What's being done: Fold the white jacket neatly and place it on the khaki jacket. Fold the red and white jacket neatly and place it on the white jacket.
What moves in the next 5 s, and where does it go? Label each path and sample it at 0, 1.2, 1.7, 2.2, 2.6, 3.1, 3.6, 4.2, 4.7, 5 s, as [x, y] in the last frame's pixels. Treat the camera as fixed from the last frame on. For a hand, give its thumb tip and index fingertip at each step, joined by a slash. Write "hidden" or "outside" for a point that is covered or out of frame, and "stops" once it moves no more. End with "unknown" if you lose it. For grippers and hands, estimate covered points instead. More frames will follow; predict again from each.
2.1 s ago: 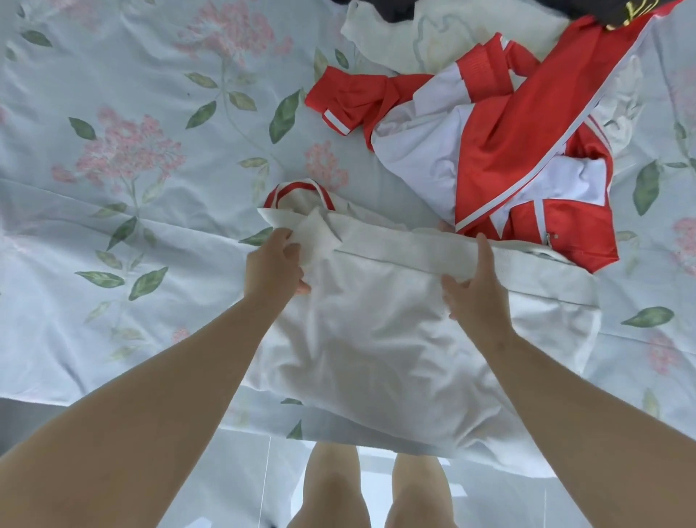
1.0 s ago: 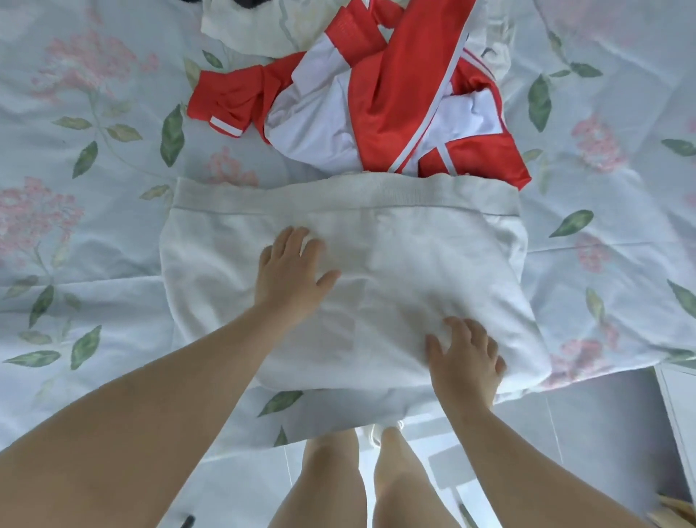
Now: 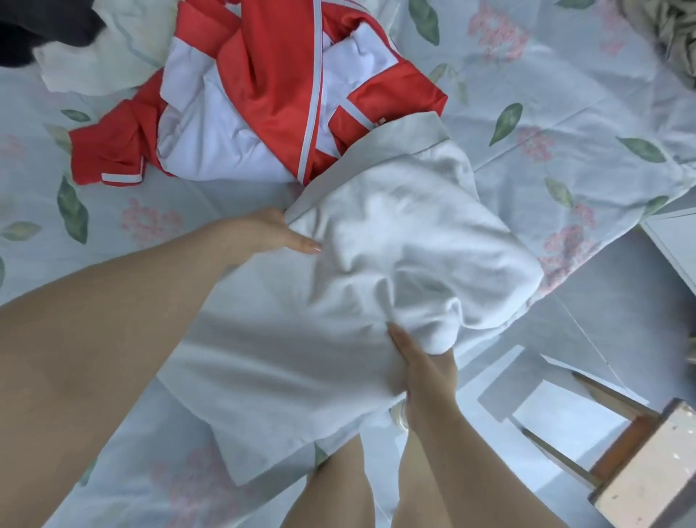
white jacket: [348, 299] [414, 307] [413, 307] [460, 296] outside outside outside outside [593, 3] [593, 3]
left hand: [326, 255]/[319, 233] [332, 326]/[317, 330] [374, 290]/[294, 280] [404, 265]/[359, 249] outside outside outside outside outside outside
right hand: [387, 323]/[414, 314] [483, 329]/[488, 341] [462, 306]/[489, 314] [550, 286]/[558, 287] outside outside outside outside outside outside

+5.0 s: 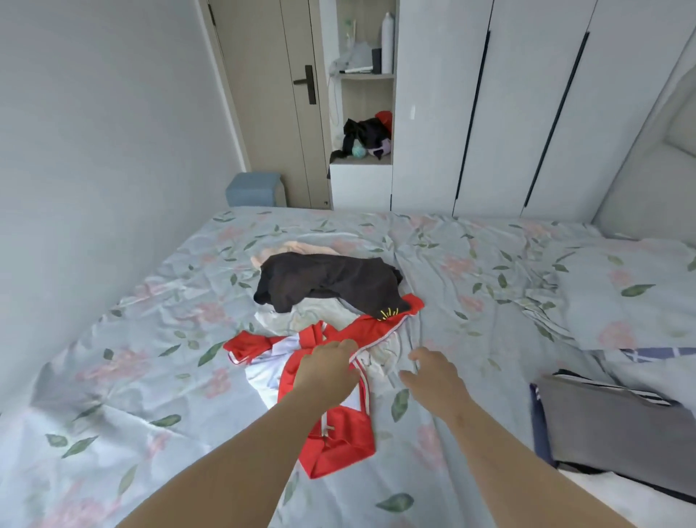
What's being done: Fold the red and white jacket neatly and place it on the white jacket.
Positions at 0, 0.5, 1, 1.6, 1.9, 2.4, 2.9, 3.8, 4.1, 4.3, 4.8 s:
red and white jacket: [310, 376] [310, 376] [310, 376] [310, 376] [314, 380] [301, 353] [261, 300] [213, 286] [244, 251] [244, 251] [220, 278]
left hand: [354, 365]/[355, 343] [277, 307]/[284, 293] [269, 351]/[275, 340] [314, 418]/[306, 414] [311, 422]/[277, 435] [280, 360]/[277, 364] [213, 237]/[212, 237] [159, 163]/[163, 162] [164, 203]/[216, 218] [213, 215]/[224, 216] [163, 125]/[151, 117]
right hand: [404, 366]/[409, 351] [310, 305]/[321, 294] [311, 355]/[314, 350] [351, 404]/[354, 396] [354, 410]/[359, 397] [339, 350]/[333, 347] [285, 239]/[273, 239] [212, 163]/[200, 140] [243, 110]/[239, 93] [243, 100]/[239, 81] [318, 67]/[330, 88]

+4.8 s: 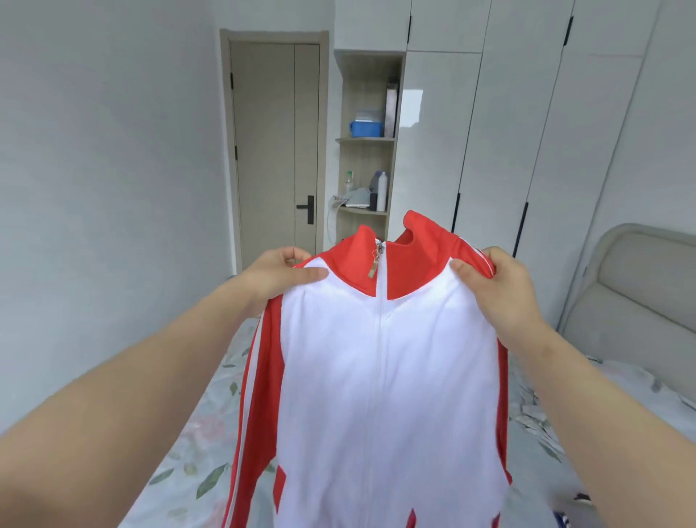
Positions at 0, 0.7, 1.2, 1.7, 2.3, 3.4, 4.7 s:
red and white jacket: [381, 397] outside outside outside outside outside outside
left hand: [328, 275]/[317, 268] [330, 467]/[316, 483] [391, 390]/[392, 402] [360, 421]/[357, 433] [342, 499]/[337, 478] [340, 474]/[333, 454] [432, 517]/[421, 490]
right hand: [455, 258]/[471, 274] [641, 451]/[633, 451] [641, 413]/[649, 430] [480, 435]/[477, 440] [391, 503]/[398, 479] outside/[382, 527] outside

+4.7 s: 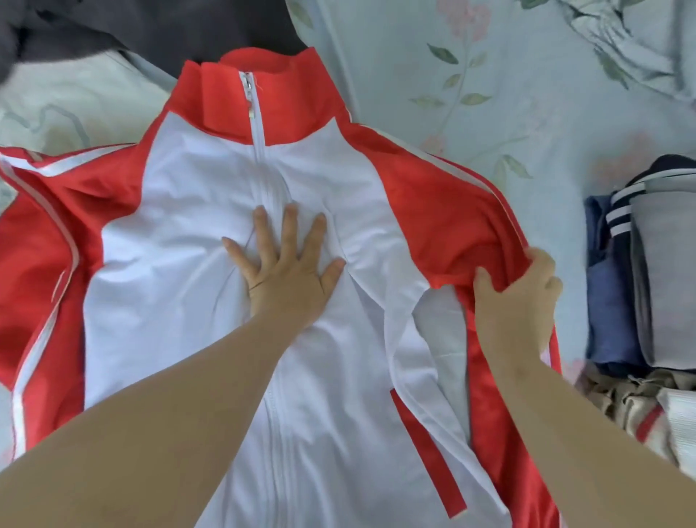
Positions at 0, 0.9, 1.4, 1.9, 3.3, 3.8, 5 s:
red and white jacket: [277, 327] [274, 337] [276, 433] [273, 369] [273, 348] [263, 371] [104, 454]
left hand: [338, 254]/[318, 208] [386, 331]/[382, 287] [311, 237]/[353, 233] [234, 253]/[174, 262] [59, 271]/[47, 248] [90, 310]/[110, 277] outside
right hand: [483, 270]/[528, 247] [559, 373]/[558, 375] [643, 129]/[619, 143] [453, 295]/[462, 273] [318, 290]/[327, 245] [201, 292]/[175, 255] [75, 306]/[51, 312]

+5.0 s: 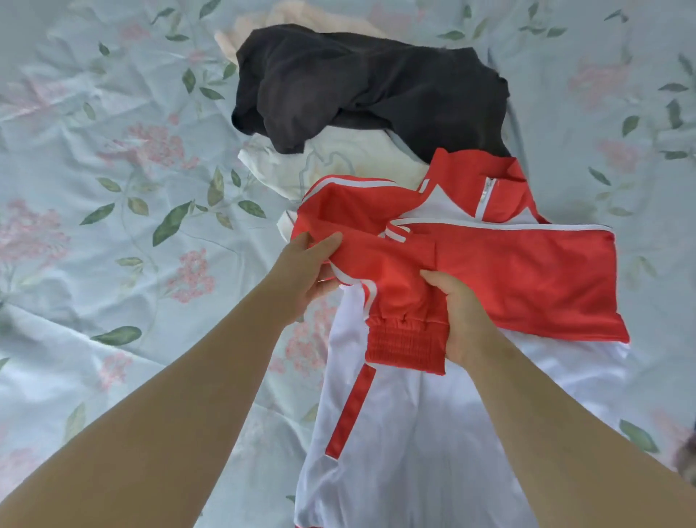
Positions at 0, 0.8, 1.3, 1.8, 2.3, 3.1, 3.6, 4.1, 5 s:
red and white jacket: [451, 348] [466, 339] [468, 335] [470, 332] [476, 336] [473, 371] [493, 392] [492, 369] [485, 357]
left hand: [340, 235]/[341, 233] [429, 270]/[420, 283] unknown
right hand: [412, 274]/[401, 274] [564, 288]/[558, 301] unknown

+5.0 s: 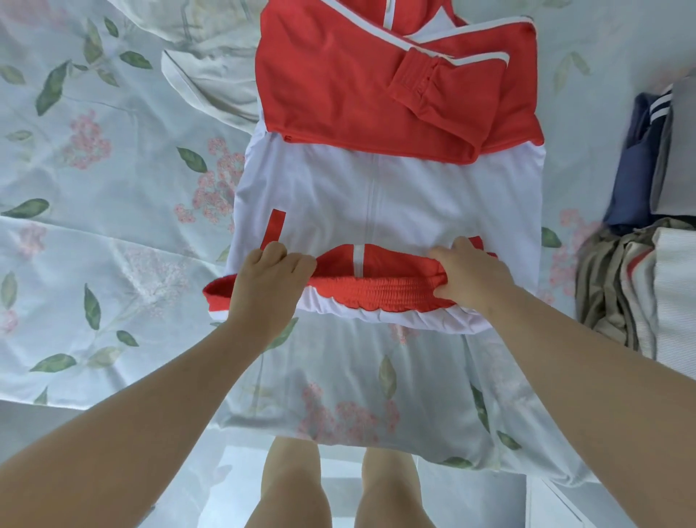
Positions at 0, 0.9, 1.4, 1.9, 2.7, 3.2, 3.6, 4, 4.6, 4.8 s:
red and white jacket: [381, 169] [396, 203] [381, 329] [400, 196] [385, 158] [388, 155] [406, 257] [415, 252] [410, 240] [408, 242]
left hand: [271, 293]/[291, 279] [256, 346]/[249, 340] [224, 425]/[229, 415] [251, 30]/[255, 29] [321, 275]/[339, 218] [304, 240]/[333, 229] [403, 346]/[406, 320] [355, 216]/[349, 166] [349, 185]/[330, 141] [356, 198]/[345, 164]
right hand: [436, 284]/[427, 254] [522, 383]/[508, 404] [554, 516]/[502, 492] [626, 128]/[607, 112] [417, 274]/[415, 227] [447, 251]/[425, 230] [516, 327]/[499, 291] [451, 318]/[501, 329] [432, 301]/[452, 337] [420, 301]/[438, 327]

